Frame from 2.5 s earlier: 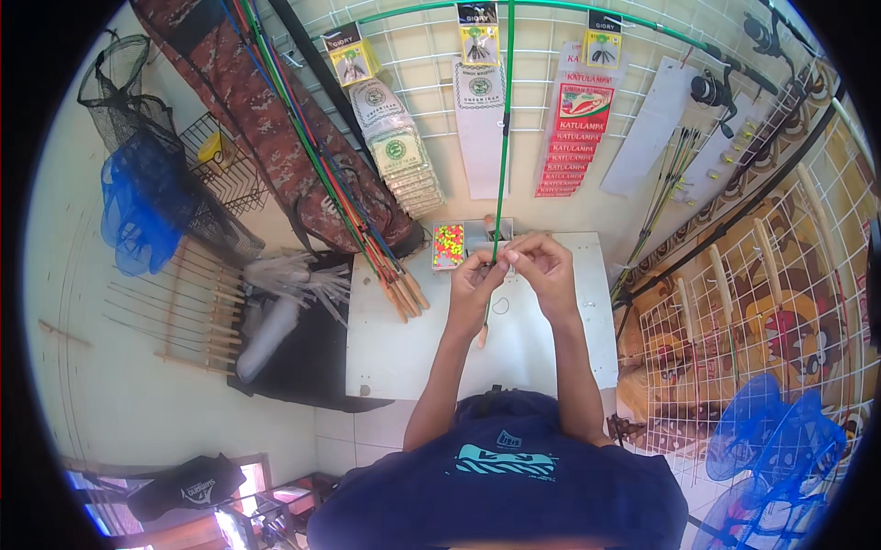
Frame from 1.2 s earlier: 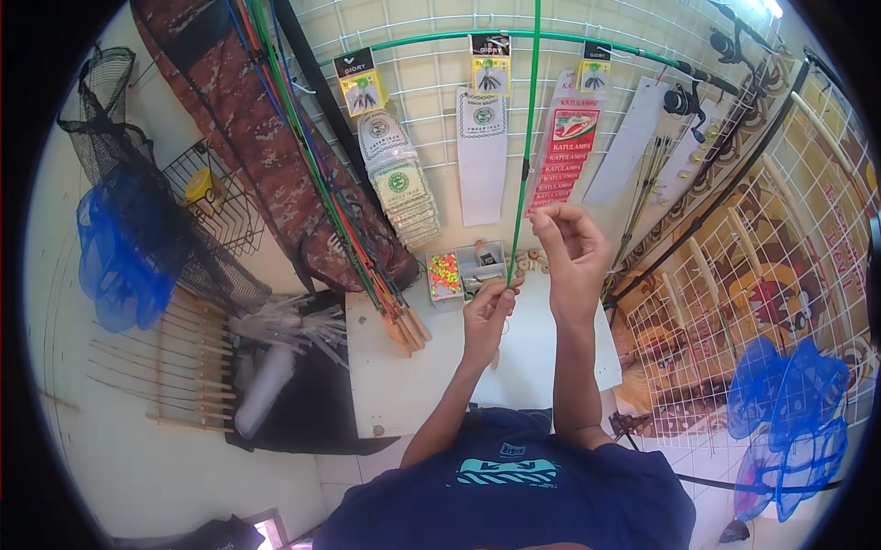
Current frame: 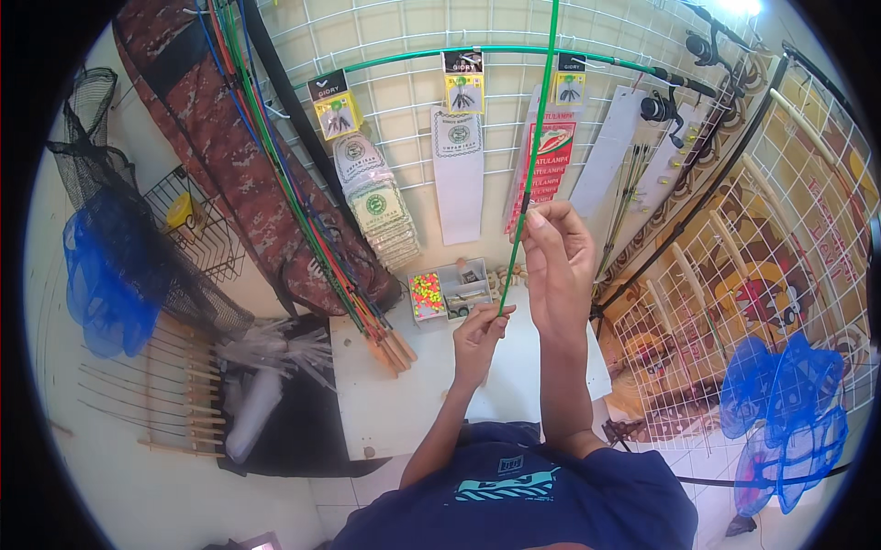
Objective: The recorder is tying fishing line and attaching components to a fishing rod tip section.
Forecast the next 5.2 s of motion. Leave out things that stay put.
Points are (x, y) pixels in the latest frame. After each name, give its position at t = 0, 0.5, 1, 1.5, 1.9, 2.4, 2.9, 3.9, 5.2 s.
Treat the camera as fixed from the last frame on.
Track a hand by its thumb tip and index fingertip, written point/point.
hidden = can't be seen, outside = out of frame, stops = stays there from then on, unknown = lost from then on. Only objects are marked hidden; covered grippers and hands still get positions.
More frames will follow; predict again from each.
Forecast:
green fishing rod with wooden handle: (527, 197) (524, 198) (525, 196) (514, 196) (514, 196) (508, 195) (507, 195) (517, 194) (504, 193)
right hand: (536, 216)/(531, 219) (536, 213)/(531, 215) (537, 210)/(531, 209) (517, 207)/(525, 190) (517, 211)/(521, 199) (518, 215)/(518, 211) (511, 219)/(518, 215) (518, 207)/(526, 192) (524, 173)/(527, 171)

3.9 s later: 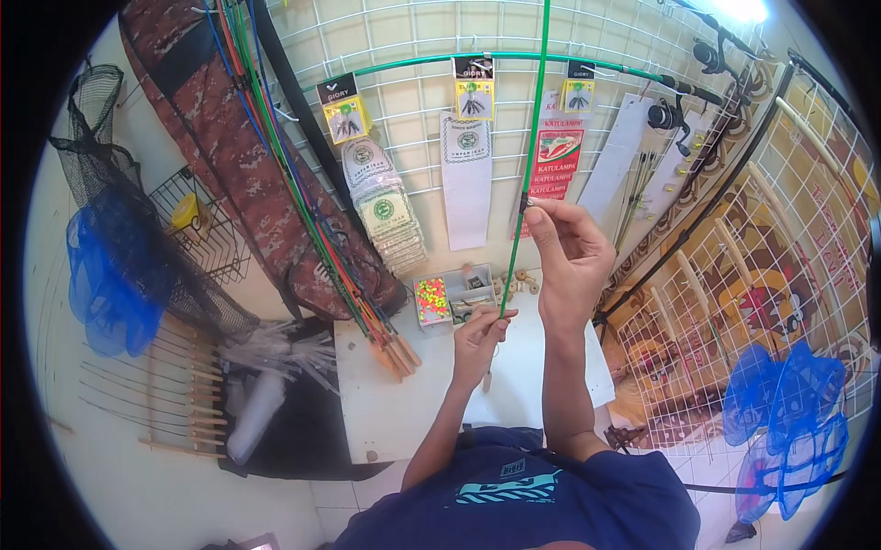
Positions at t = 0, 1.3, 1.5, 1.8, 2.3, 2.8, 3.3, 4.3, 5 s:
green fishing rod with wooden handle: (524, 201) (511, 200) (510, 195) (554, 213) (525, 291) (514, 302) (524, 325) (537, 294) (558, 282)
left hand: (506, 322)/(513, 311) (503, 321)/(508, 308) (499, 319)/(504, 305) (491, 325)/(496, 309) (447, 364)/(450, 349) (403, 381)/(404, 366) (424, 383)/(426, 368) (418, 372)/(408, 350) (516, 319)/(516, 306)
right hand: (527, 215)/(535, 200) (535, 182)/(537, 180) (536, 165)/(533, 163) (611, 148)/(599, 147) (640, 207)/(633, 202) (616, 244)/(612, 242) (646, 260)/(643, 257) (576, 280)/(570, 279) (579, 283)/(573, 282)

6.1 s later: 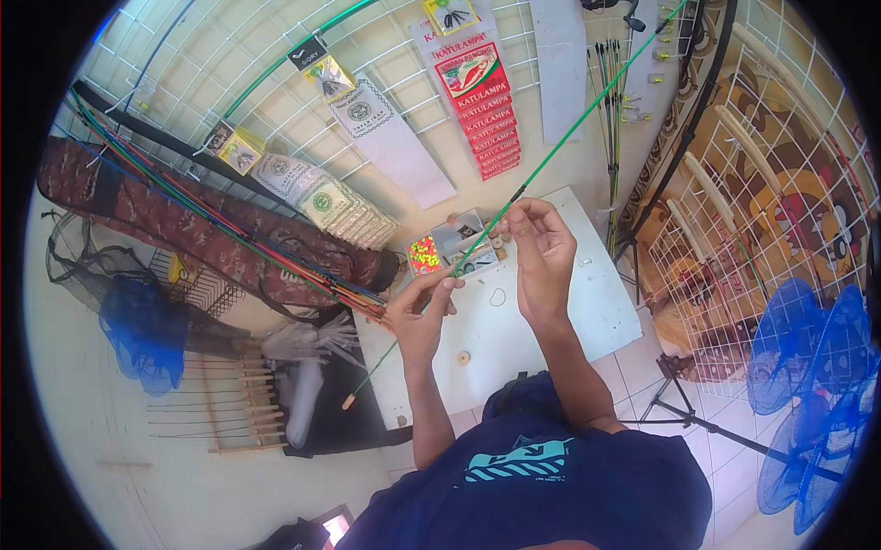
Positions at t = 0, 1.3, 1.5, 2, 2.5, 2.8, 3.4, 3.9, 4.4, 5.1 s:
green fishing rod with wooden handle: (498, 219) (501, 221) (503, 221) (510, 224) (519, 220) (526, 224) (533, 233) (552, 229) (540, 255) (499, 270)
left hand: (450, 280)/(450, 272) (451, 284)/(453, 272) (452, 285)/(454, 273) (457, 287)/(459, 277) (469, 286)/(466, 274) (477, 286)/(475, 274) (483, 285)/(482, 273) (488, 297)/(490, 283) (461, 321)/(461, 322) (423, 333)/(420, 332)
right hand: (513, 214)/(511, 209) (525, 212)/(517, 209) (526, 211)/(519, 206) (530, 214)/(529, 201) (541, 207)/(539, 205) (554, 206)/(552, 208) (593, 188)/(584, 185) (650, 141)/(645, 139) (662, 156)/(657, 158) (612, 190)/(607, 191)

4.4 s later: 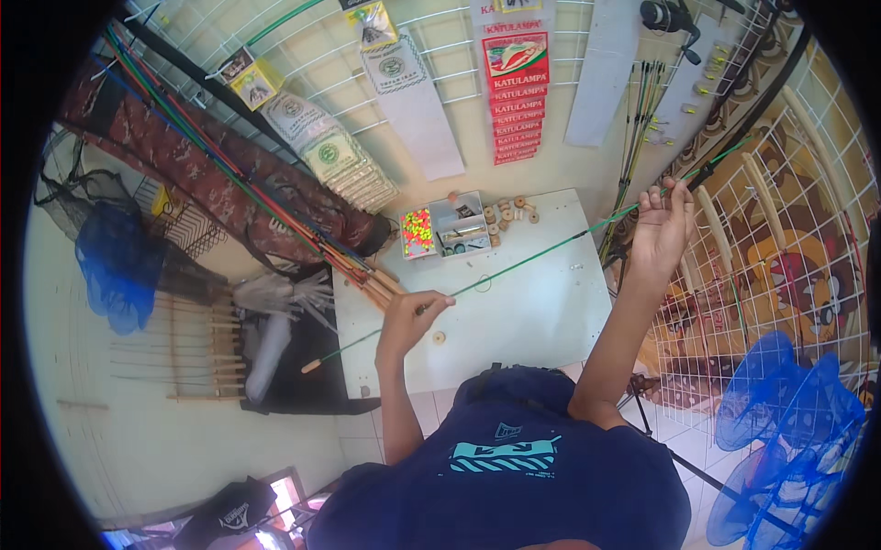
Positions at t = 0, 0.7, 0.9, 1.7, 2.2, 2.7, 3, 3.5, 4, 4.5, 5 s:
green fishing rod with wooden handle: (544, 252) (497, 258) (497, 257) (536, 255) (567, 243) stops
left hand: (449, 301)/(447, 302) (406, 306)/(403, 305) (407, 308)/(404, 307) (561, 247)/(564, 232) (556, 250)/(559, 244) (552, 251)/(556, 245) (553, 253)/(554, 244) (556, 256)/(556, 248) stops
right hand: (684, 185)/(678, 185) (625, 204)/(620, 204) (619, 205)/(613, 206) (620, 221)/(613, 219) (640, 221)/(634, 217) (637, 222)/(639, 217) (634, 221)/(637, 215) (641, 223)/(642, 212) (644, 225)/(646, 222) (642, 218)/(641, 215) (634, 217)/(641, 212)

